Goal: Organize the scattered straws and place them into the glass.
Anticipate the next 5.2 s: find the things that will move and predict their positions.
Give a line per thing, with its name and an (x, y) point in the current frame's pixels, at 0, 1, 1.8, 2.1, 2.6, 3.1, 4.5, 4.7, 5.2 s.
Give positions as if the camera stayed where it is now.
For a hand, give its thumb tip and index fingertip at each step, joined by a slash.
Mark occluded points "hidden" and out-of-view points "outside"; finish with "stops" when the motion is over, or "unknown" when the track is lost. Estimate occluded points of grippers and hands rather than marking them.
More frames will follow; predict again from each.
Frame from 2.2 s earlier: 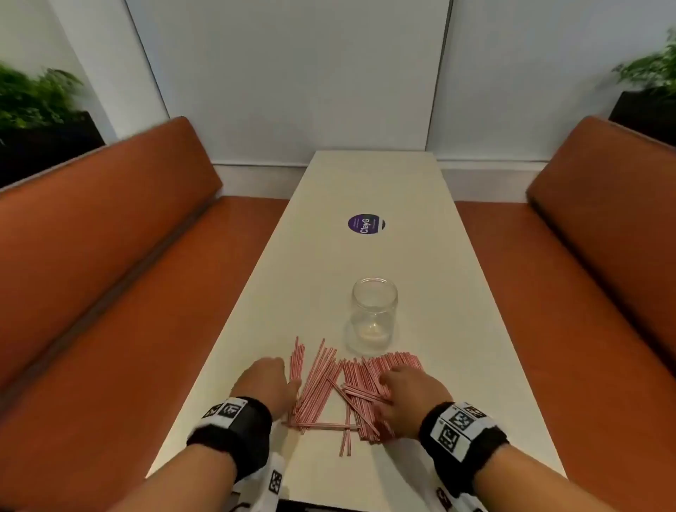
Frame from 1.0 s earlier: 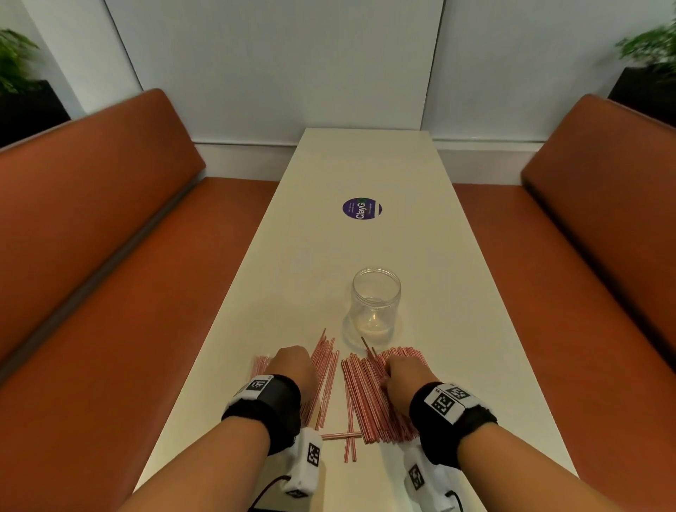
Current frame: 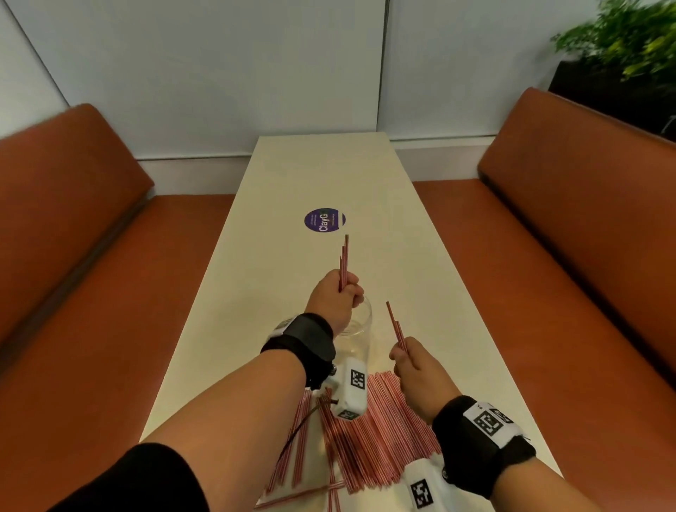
bunch of red straws: (343, 274) (345, 319) hidden hidden hidden hidden hidden hidden hidden
bunch of red straws: (399, 335) (355, 261) hidden hidden hidden hidden hidden hidden hidden
bunch of red straws: hidden hidden hidden (298, 415) (291, 405) (286, 319) (347, 307) hidden hidden
bunch of red straws: hidden hidden hidden hidden (404, 396) (414, 351) (414, 302) (403, 287) (379, 259)
left hand: (348, 287)/(358, 284) (359, 331)/(326, 291) (298, 411)/(275, 410) (304, 416)/(284, 429) (277, 409)/(276, 423) (288, 318)/(299, 324) (364, 324)/(347, 267) (367, 327)/(352, 282) (368, 315)/(352, 289)
right hand: (395, 345)/(389, 360) (348, 271)/(335, 272) (394, 368)/(408, 363) (390, 414)/(411, 406) (408, 396)/(409, 402) (418, 365)/(413, 368) (408, 310)/(401, 321) (397, 292)/(389, 303) (372, 267)/(365, 277)

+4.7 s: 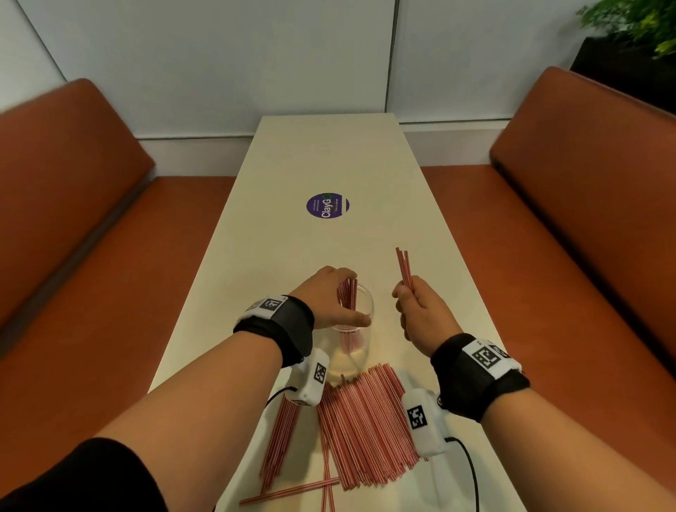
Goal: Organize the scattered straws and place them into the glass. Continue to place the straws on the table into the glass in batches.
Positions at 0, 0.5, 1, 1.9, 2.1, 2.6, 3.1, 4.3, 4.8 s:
bunch of red straws: (407, 280) (382, 249) (366, 269) hidden hidden hidden hidden hidden hidden
bunch of red straws: hidden hidden hidden hidden hidden (322, 414) (309, 400) (361, 311) hidden
bunch of red straws: hidden hidden hidden hidden hidden (392, 405) (398, 396) (411, 366) (399, 264)
left hand: (368, 320)/(353, 273) (369, 307)/(353, 280) (336, 281)/(342, 275) (326, 328)/(313, 302) (300, 379)/(274, 382) (332, 402)/(312, 411) (312, 393)/(298, 414) (354, 279)/(353, 269) (365, 336)/(336, 293)
right hand: (400, 285)/(391, 296) (375, 258)/(366, 268) (359, 268)/(347, 271) (346, 313)/(379, 278) (392, 337)/(408, 337) (375, 410)/(399, 393) (392, 391)/(398, 393) (412, 375)/(410, 379) (391, 265)/(379, 265)

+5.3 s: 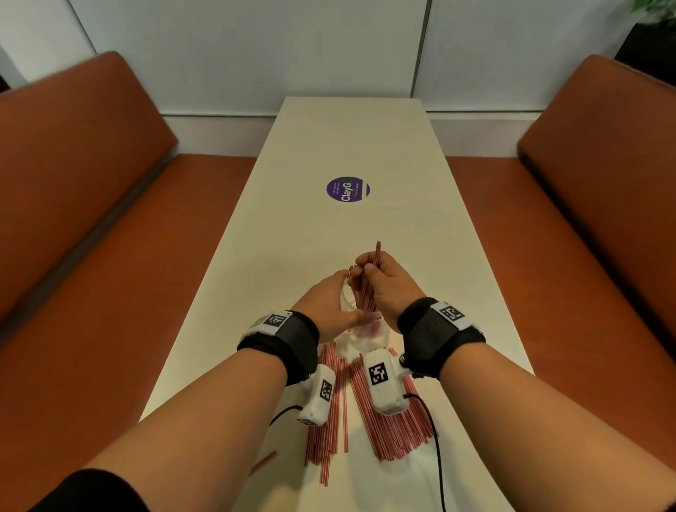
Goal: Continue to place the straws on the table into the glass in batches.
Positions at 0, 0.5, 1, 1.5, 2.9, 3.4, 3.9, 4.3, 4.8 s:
bunch of red straws: hidden hidden (332, 395) (319, 388) (360, 290) hidden hidden hidden hidden
bunch of red straws: hidden hidden (402, 395) (406, 386) (423, 354) (402, 250) (376, 287) hidden hidden
single red straw: (263, 462) (263, 462) (263, 462) (263, 462) (263, 462) (263, 462) (263, 462) (267, 458) (273, 452)
left hand: (377, 313)/(358, 271) (332, 333)/(308, 305) (347, 402)/(320, 400) (319, 384)/(309, 399) (373, 278)/(335, 254) (381, 318)/(367, 283) (380, 311)/(362, 279) (303, 340)/(298, 331) (272, 447)/(265, 449)
right hand: (367, 267)/(354, 265) (397, 255)/(399, 254) (370, 410)/(407, 384) (396, 381)/(407, 382) (424, 363)/(418, 371) (395, 253)/(383, 251) (379, 264)/(369, 259) (412, 310)/(411, 306) (415, 376)/(413, 373)

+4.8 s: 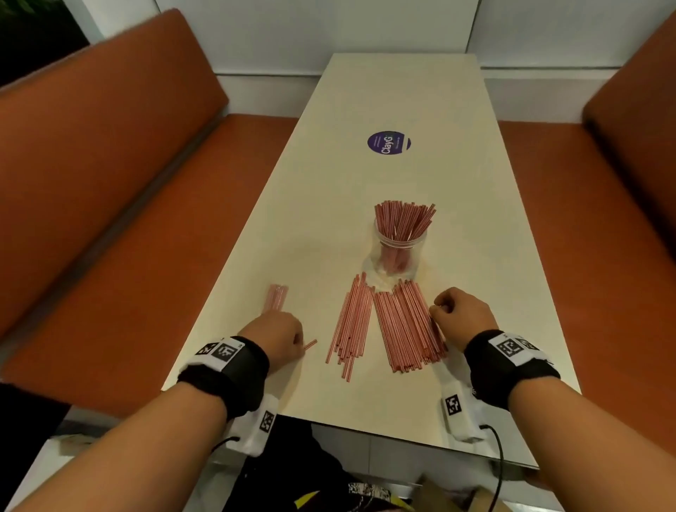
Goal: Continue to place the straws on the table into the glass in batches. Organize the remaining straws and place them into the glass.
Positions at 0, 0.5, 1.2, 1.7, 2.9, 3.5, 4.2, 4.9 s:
bunch of red straws: hidden (351, 317) (346, 311) (352, 309) (385, 219) hidden hidden hidden
bunch of red straws: hidden (419, 318) (430, 310) (431, 308) (449, 281) (431, 181) hidden hidden
left hand: (305, 345)/(299, 348) (368, 317)/(339, 314) (353, 304)/(339, 311) (358, 306)/(343, 310) (388, 202)/(381, 201) (405, 246)/(396, 210) (369, 244)/(355, 231) (351, 306)/(343, 314)
right hand: (438, 306)/(436, 305) (398, 315)/(432, 307) (423, 303)/(431, 307) (423, 304)/(431, 307) (449, 286)/(442, 291) (423, 178)/(411, 174) (434, 175)/(433, 182) (416, 307)/(429, 310)

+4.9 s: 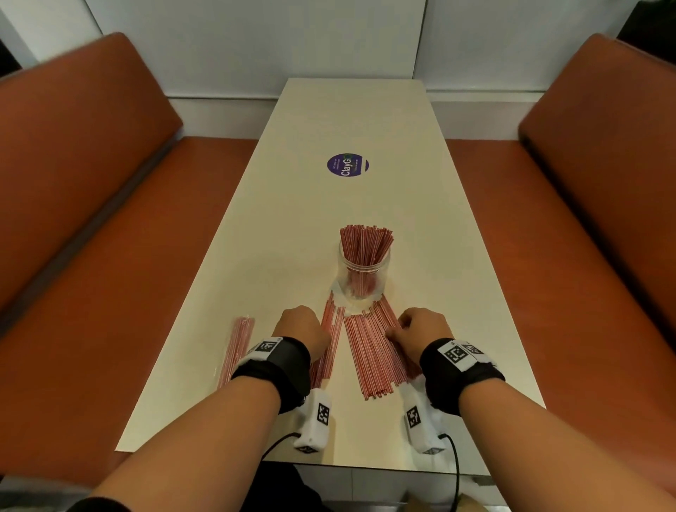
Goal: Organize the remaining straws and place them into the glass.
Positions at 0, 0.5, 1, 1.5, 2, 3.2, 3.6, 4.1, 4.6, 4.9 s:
bunch of red straws: (323, 333) (315, 315) (308, 292) (334, 178) (370, 245) hidden hidden hidden hidden hidden
bunch of red straws: (398, 335) (403, 322) (414, 308) (426, 299) (426, 297) (381, 207) (361, 240) hidden hidden hidden
left hand: (320, 334)/(313, 344) (317, 321)/(307, 332) (312, 293)/(321, 300) (341, 181)/(353, 185) (360, 222)/(370, 216) (373, 262)/(361, 240) (372, 261)/(358, 238) (334, 290)/(314, 272) (339, 340)/(322, 347) (323, 334)/(318, 347)
right hand: (384, 329)/(398, 330) (399, 319)/(405, 328) (411, 307)/(409, 316) (420, 300)/(412, 311) (420, 298)/(412, 310) (370, 206)/(360, 209) (361, 209)/(352, 209) (397, 251)/(401, 258) (381, 338)/(402, 334) (389, 331)/(402, 331)

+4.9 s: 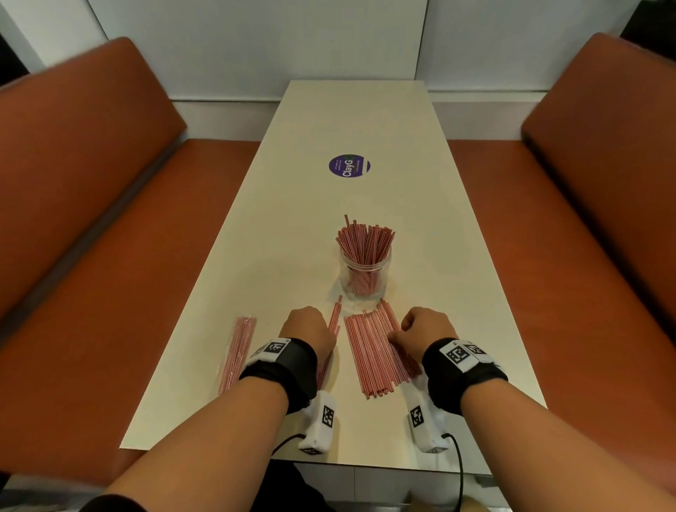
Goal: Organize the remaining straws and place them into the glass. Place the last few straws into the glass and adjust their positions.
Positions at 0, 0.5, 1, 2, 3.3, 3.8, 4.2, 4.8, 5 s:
bunch of red straws: (331, 333) (322, 299) (370, 225) hidden hidden hidden hidden hidden hidden
bunch of red straws: (400, 338) (407, 323) (416, 304) (376, 242) hidden hidden hidden hidden hidden
left hand: (324, 333)/(319, 347) (324, 291)/(324, 303) (374, 225)/(370, 233) (356, 256)/(341, 230) (335, 227)/(330, 213) (379, 341)/(341, 342) (363, 341)/(336, 344) (348, 334)/(335, 341) (339, 327)/(331, 340)
right hand: (390, 331)/(403, 330) (407, 319)/(409, 328) (414, 308)/(414, 316) (371, 231)/(384, 223) (398, 241)/(403, 229) (370, 339)/(400, 330) (365, 350)/(398, 328) (389, 333)/(397, 332) (397, 329)/(401, 333)

